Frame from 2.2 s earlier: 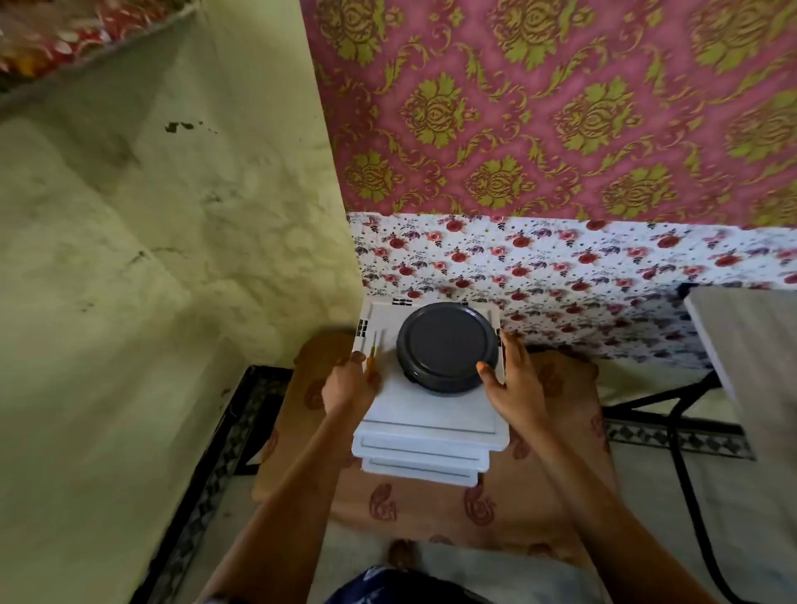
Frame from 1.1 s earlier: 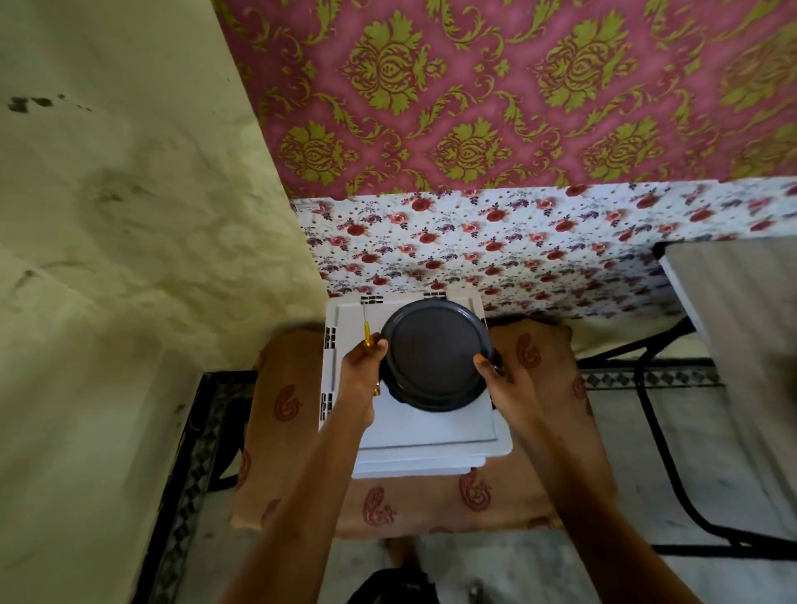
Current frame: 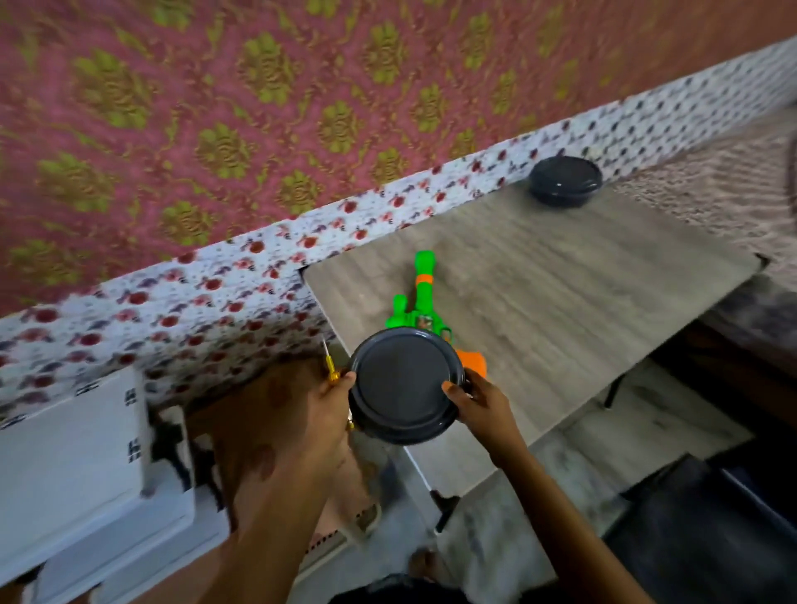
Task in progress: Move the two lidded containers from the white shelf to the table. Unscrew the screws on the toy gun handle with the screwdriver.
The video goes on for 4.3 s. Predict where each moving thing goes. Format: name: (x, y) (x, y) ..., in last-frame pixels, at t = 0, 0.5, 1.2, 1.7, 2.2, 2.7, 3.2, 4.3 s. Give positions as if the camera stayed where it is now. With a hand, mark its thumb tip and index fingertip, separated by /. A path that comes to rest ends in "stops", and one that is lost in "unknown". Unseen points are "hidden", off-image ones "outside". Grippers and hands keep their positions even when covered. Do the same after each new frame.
small round dark lidded container: (405, 385) (476, 312) (563, 240) (546, 204) (503, 198) (510, 205) stops
small yellow screwdriver: (331, 369) (417, 301) (516, 241) (506, 206) (473, 201) (482, 222) (494, 260) (527, 367)
left hand: (356, 374)/(361, 378) (431, 309)/(435, 305) (529, 245)/(530, 243) (516, 210)/(517, 212) (480, 204)/(483, 204) (490, 224)/(492, 218) (501, 275)/(502, 259) (540, 367)/(527, 371)
right hand: (445, 385)/(443, 371) (515, 304)/(510, 303) (592, 222)/(584, 226) (576, 195)/(570, 197) (524, 191)/(517, 191) (539, 205)/(536, 201) (544, 254)/(532, 242) (589, 321)/(575, 294)

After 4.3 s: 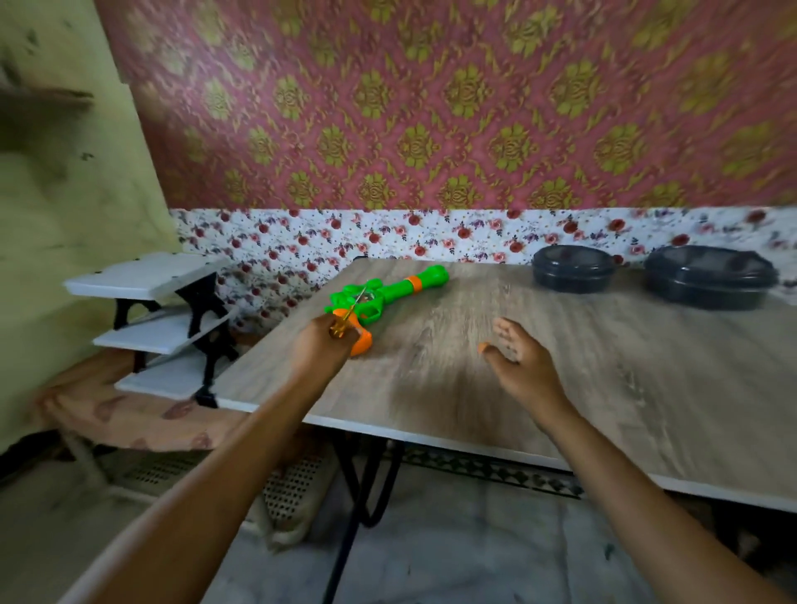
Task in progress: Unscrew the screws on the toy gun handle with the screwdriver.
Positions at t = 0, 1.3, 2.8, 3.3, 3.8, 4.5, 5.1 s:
small yellow screwdriver: (344, 320) (469, 333) (480, 306) (467, 297) (476, 309) (482, 312) (479, 306)
green and orange toy gun: (370, 298) (496, 319) (543, 272) (552, 280) (539, 274) (547, 279) (565, 274)
left hand: (358, 329)/(355, 336) (496, 344)/(469, 327) (506, 318)/(498, 295) (473, 322)/(481, 305) (489, 322)/(488, 317) (489, 318)/(486, 323) (484, 304)/(463, 272)
right hand: (479, 341)/(492, 311) (538, 355)/(548, 335) (514, 328)/(533, 295) (513, 332)/(508, 320) (507, 334)/(501, 321) (509, 330)/(505, 320) (524, 329)/(519, 318)

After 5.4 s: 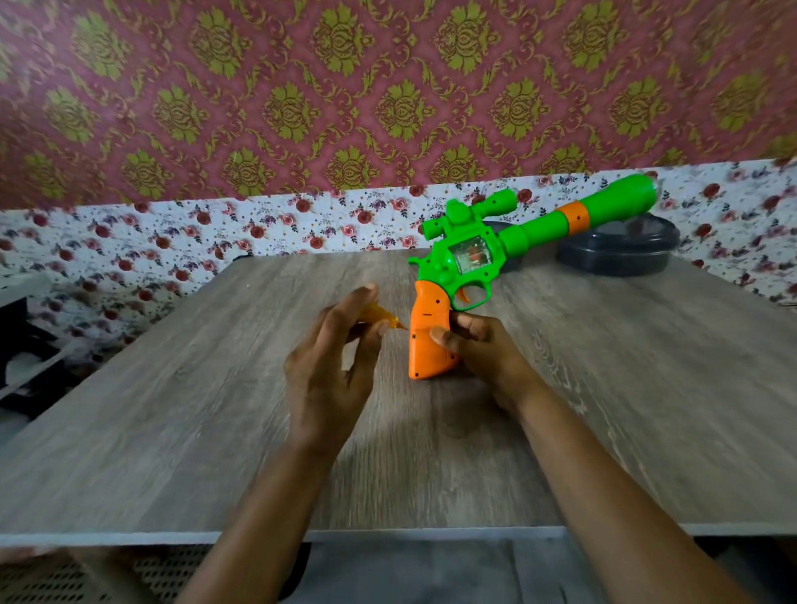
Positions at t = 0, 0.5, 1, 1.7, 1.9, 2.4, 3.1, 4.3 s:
small yellow screwdriver: (384, 318) (388, 321) (393, 319) (390, 333) (399, 328) (396, 326) (388, 331) (381, 329)
left hand: (381, 320)/(367, 282) (382, 321)/(368, 286) (375, 319)/(374, 274) (395, 328)/(374, 315) (386, 323)/(393, 297) (399, 327)/(376, 308) (394, 325)/(370, 311) (374, 312)/(358, 296)

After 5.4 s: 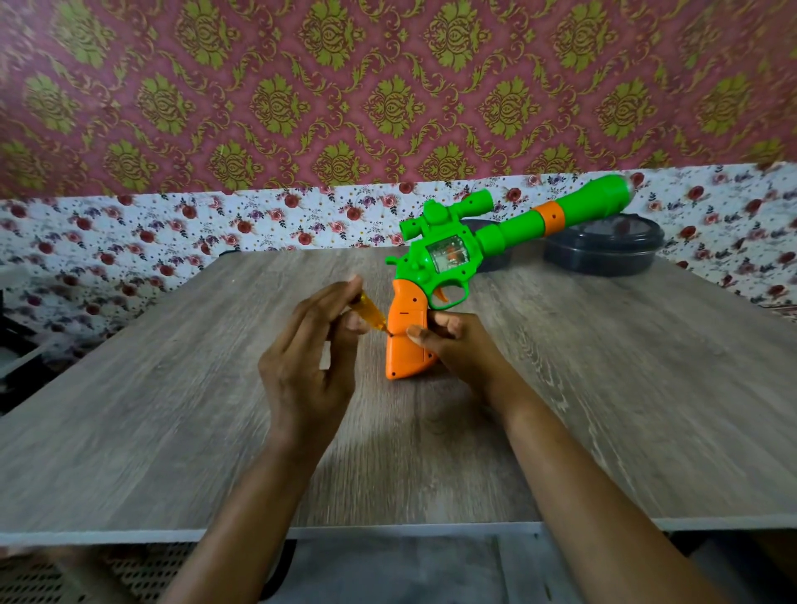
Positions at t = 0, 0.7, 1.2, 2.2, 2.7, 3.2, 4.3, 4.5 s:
left hand: (348, 306)/(349, 274) (362, 311)/(365, 274) (373, 319)/(340, 310) (365, 312)/(336, 303) (366, 315)/(356, 288) (354, 310)/(353, 271) (351, 307)/(349, 270) (360, 307)/(333, 290)

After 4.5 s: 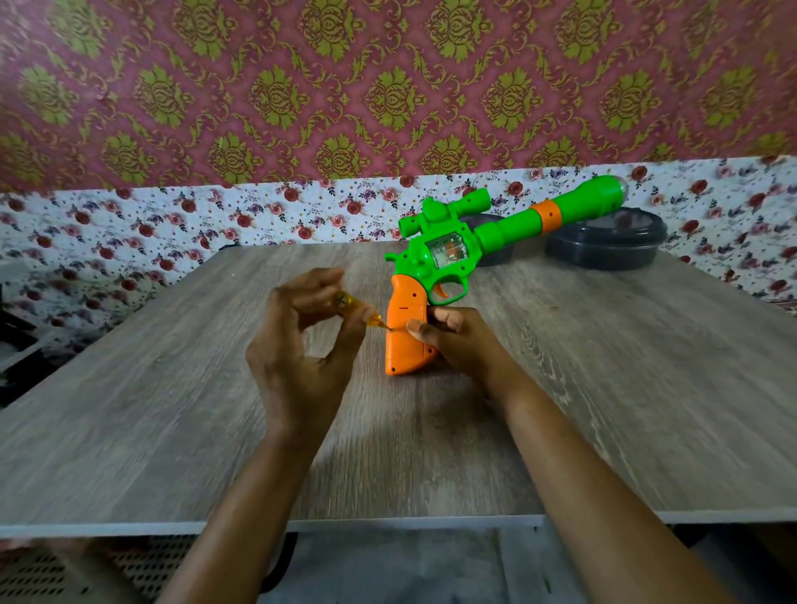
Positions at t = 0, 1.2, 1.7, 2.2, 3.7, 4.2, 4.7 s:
left hand: (361, 299)/(334, 281) (364, 302)/(361, 269) (380, 316)/(354, 298) (360, 308)/(355, 275) (366, 301)/(353, 259) (368, 303)/(345, 286) (366, 304)/(342, 284)

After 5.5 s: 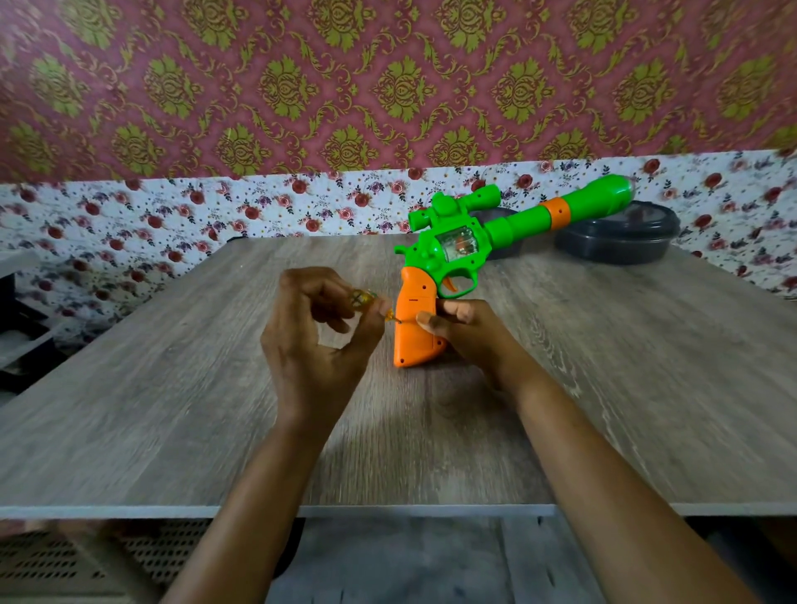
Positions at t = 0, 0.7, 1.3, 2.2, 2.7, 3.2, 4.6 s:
small yellow screwdriver: (375, 306) (376, 295) (377, 291) (380, 297) (281, 294) (343, 332) (341, 340)
green and orange toy gun: (458, 243) (457, 241) (457, 242) (457, 242) (458, 242) (394, 215) (340, 217)
left hand: (378, 292)/(342, 289) (364, 285)/(354, 253) (357, 287)/(354, 233) (383, 298)/(366, 265) (273, 269)/(283, 273) (352, 302)/(373, 313) (343, 303)/(376, 315)
right hand: (418, 316)/(410, 305) (417, 316)/(410, 306) (416, 315)/(409, 307) (415, 315)/(406, 304) (416, 316)/(409, 304) (388, 304)/(396, 302) (379, 293)/(380, 280)

